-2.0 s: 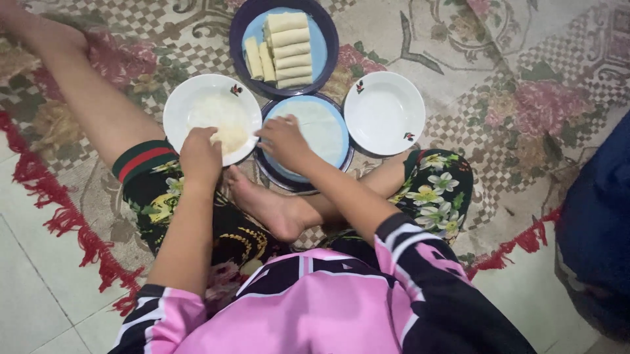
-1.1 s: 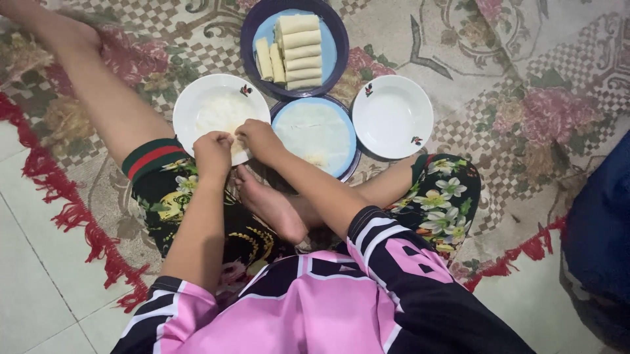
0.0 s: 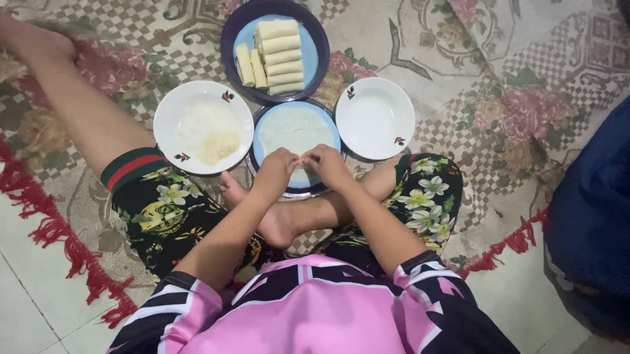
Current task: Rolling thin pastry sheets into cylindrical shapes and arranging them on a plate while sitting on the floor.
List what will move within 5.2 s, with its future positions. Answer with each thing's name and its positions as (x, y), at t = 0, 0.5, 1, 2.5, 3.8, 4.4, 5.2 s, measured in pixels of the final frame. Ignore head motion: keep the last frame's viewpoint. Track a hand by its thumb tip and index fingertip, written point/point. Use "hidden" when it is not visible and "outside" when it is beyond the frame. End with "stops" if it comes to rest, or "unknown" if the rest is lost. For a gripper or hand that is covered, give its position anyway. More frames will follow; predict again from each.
left hand: (297, 159)/(297, 158) (294, 163)/(296, 152) (296, 171)/(295, 156) (297, 171)/(293, 152) (227, 149)/(221, 133) (223, 147)/(224, 145) (257, 141)/(257, 137)
right hand: (307, 161)/(304, 158) (313, 161)/(306, 158) (310, 170)/(303, 162) (310, 173)/(305, 154) (244, 149)/(238, 133) (232, 144)/(233, 142) (255, 140)/(257, 138)

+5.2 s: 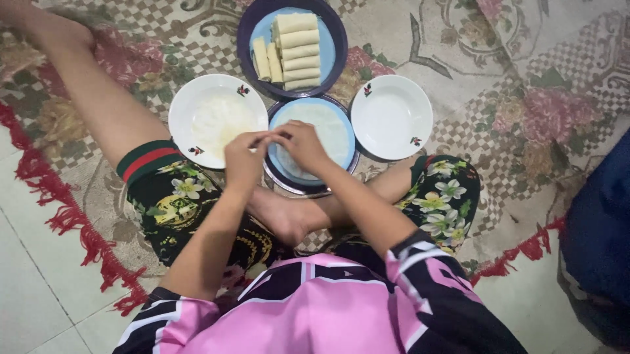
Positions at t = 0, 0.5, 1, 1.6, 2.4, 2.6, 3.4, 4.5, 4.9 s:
left hand: (271, 140)/(271, 135) (314, 160)/(316, 155) (306, 159)/(312, 150) (311, 162)/(307, 159) (308, 173)/(305, 155) (308, 174)/(304, 151) (312, 174)/(309, 155) (309, 173)/(310, 156) (306, 172)/(301, 156)
right hand: (269, 139)/(271, 136) (320, 158)/(319, 157) (324, 161)/(320, 158) (319, 167)/(316, 161) (321, 173)/(316, 154) (328, 174)/(326, 149) (322, 174)/(320, 154) (319, 175)/(315, 156) (327, 171)/(326, 159)

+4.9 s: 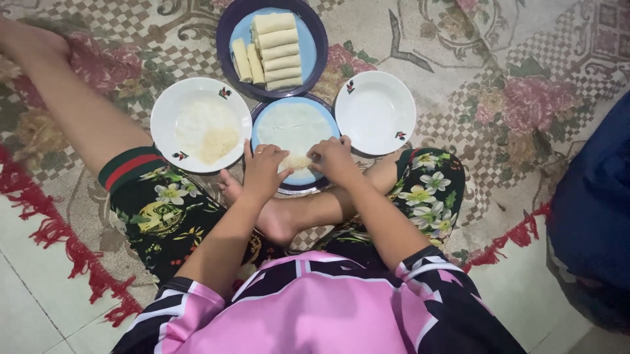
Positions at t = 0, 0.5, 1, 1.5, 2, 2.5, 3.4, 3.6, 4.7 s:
left hand: (292, 171)/(286, 155) (293, 170)/(288, 157) (292, 169)/(290, 161) (290, 169)/(286, 157) (282, 163)/(278, 159) (285, 161)/(282, 157) (301, 159)/(295, 147) (319, 166)/(316, 151) (321, 167)/(315, 151)
right hand: (313, 169)/(311, 157) (302, 174)/(299, 152) (302, 169)/(300, 163) (308, 169)/(305, 156) (315, 160)/(314, 158) (311, 158)/(310, 153) (329, 143)/(334, 129) (324, 147)/(334, 127) (323, 145)/(330, 121)

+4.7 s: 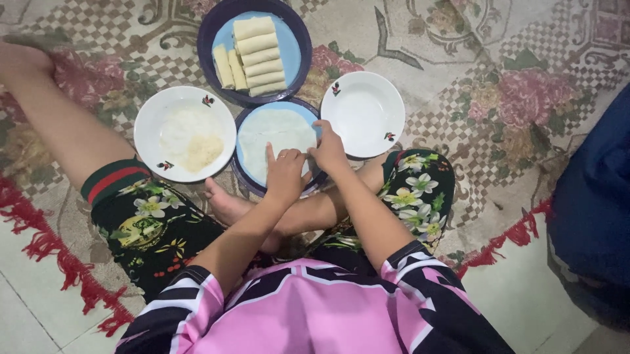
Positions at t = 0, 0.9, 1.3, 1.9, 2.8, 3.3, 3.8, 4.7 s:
left hand: (309, 173)/(303, 157) (290, 154)/(277, 129) (288, 154)/(277, 132) (269, 159)/(247, 137) (278, 163)/(273, 147) (280, 165)/(279, 151) (278, 165)/(277, 153) (277, 168)/(279, 157)
right hand: (310, 151)/(316, 127) (303, 137)/(299, 118) (294, 152)/(288, 131) (290, 153)/(287, 130) (285, 157)/(282, 133) (285, 158)/(284, 133) (280, 150)/(269, 127) (292, 148)/(277, 135)

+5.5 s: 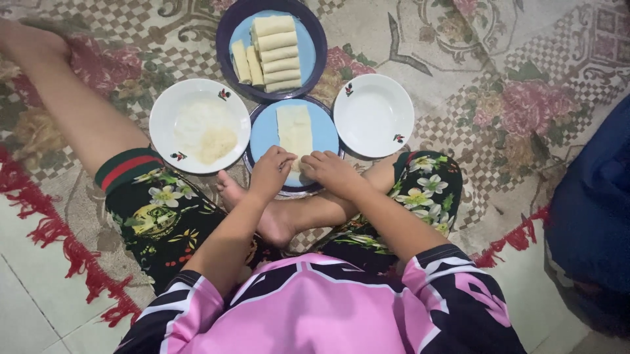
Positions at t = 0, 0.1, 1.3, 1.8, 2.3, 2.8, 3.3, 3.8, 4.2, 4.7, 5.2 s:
left hand: (290, 161)/(294, 160) (288, 162)/(294, 160) (287, 156)/(288, 148) (290, 152)/(285, 142) (291, 151)/(288, 151) (291, 162)/(292, 151) (289, 163)/(290, 158) (286, 152)/(285, 151) stops
right hand: (320, 177)/(307, 170) (321, 177)/(308, 171) (314, 143)/(313, 142) (311, 143)/(310, 142) (308, 150)/(301, 149) (305, 161)/(300, 150) (304, 161)/(303, 155) (303, 150)/(303, 145) (301, 147)/(301, 148) (304, 157)/(300, 150) (303, 156)/(304, 152)

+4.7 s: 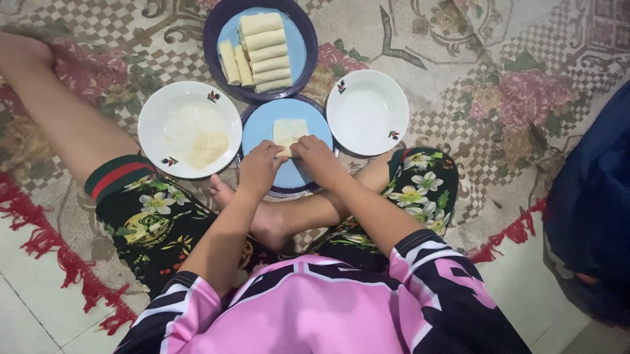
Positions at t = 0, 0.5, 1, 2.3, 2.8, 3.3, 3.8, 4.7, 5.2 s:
thin pale pastry sheet: (289, 139) (291, 144) (290, 144) (290, 150) (291, 149) (286, 150) (287, 158) (282, 166) (282, 165)
left hand: (287, 157)/(281, 151) (281, 154)/(277, 152) (281, 150)/(275, 152) (281, 157)/(276, 153) (282, 155)/(273, 141) (282, 156)/(274, 148) (288, 166)/(281, 156) (280, 160)/(270, 151) (287, 169)/(276, 154)
right hand: (297, 157)/(294, 151) (296, 156)/(297, 152) (299, 148)/(299, 147) (299, 156)/(299, 148) (298, 155)/(300, 137) (297, 161)/(296, 149) (299, 162)/(299, 157) (288, 165)/(289, 160) (289, 164)/(290, 160)

